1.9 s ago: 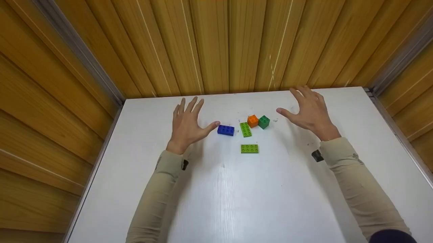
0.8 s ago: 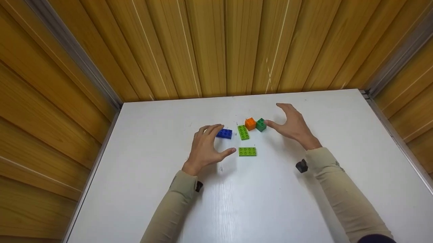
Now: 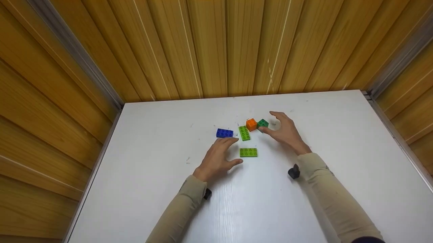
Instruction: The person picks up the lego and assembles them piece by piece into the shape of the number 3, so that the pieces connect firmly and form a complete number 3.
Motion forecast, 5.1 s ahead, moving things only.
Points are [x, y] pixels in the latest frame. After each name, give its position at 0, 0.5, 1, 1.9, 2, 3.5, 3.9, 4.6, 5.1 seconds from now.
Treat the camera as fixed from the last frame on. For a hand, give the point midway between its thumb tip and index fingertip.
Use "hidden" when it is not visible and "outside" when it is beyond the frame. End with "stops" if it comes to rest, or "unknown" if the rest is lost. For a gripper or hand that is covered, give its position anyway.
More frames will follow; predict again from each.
dark green square lego brick: [262, 125] [262, 125] [263, 124] [265, 123] [266, 122] [261, 132] [260, 135] [257, 140] [255, 144]
right hand: [268, 122] [266, 125] [265, 126] [267, 125] [268, 125] [264, 134] [261, 137] [258, 144] [256, 146]

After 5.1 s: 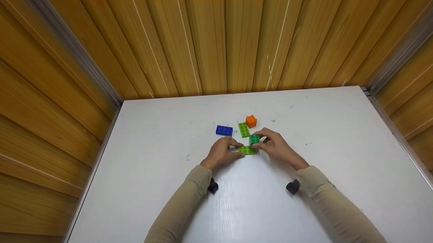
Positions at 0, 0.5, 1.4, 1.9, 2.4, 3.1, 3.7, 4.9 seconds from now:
left hand: [247, 153] [247, 153] [247, 153] [247, 153] [247, 153] [246, 151] [237, 141] [233, 133]

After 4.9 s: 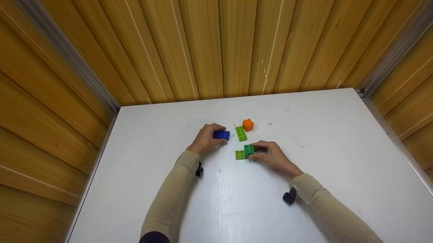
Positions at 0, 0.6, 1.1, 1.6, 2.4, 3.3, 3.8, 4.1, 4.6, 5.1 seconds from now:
blue rectangular lego brick: [221, 135] [222, 135] [221, 136] [222, 136] [225, 138] [236, 141] [241, 143] [243, 145] stops
left hand: [230, 137] [230, 137] [230, 138] [230, 139] [235, 140] [246, 145] [251, 147] [253, 148] stops

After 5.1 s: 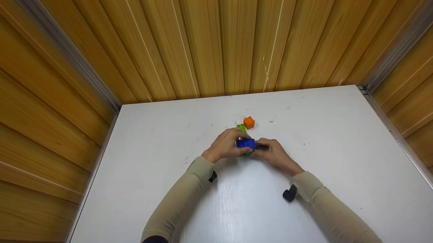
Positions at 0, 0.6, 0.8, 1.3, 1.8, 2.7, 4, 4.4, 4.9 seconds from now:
left hand: [255, 147] [255, 148] [255, 148] [255, 148] [255, 149] [255, 149] [244, 148] stops
right hand: [253, 151] [252, 152] [253, 152] [252, 152] [252, 153] [253, 152] [252, 151] [254, 149] [257, 132]

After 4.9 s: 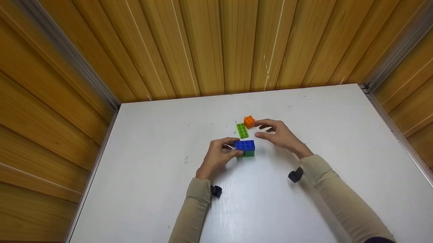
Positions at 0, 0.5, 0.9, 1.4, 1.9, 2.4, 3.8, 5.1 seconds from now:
orange square lego brick: [249, 122] [249, 122] [249, 122] [249, 121] [249, 121] [250, 120] [253, 120] [248, 131]
right hand: [258, 131] [255, 120] [253, 120] [253, 122] [252, 123] [253, 123] [254, 124] [249, 135]

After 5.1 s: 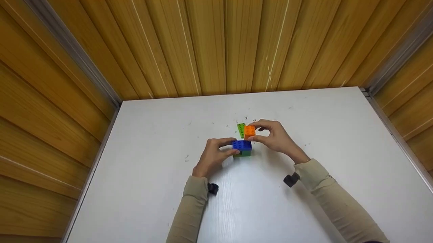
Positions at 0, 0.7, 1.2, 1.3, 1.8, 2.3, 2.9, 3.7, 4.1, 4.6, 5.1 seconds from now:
orange square lego brick: [250, 132] [248, 137] stops
right hand: [251, 135] [250, 141] [249, 142] [249, 142] [248, 143] [249, 143] [247, 143] [247, 143] [248, 143] [248, 144] [251, 138]

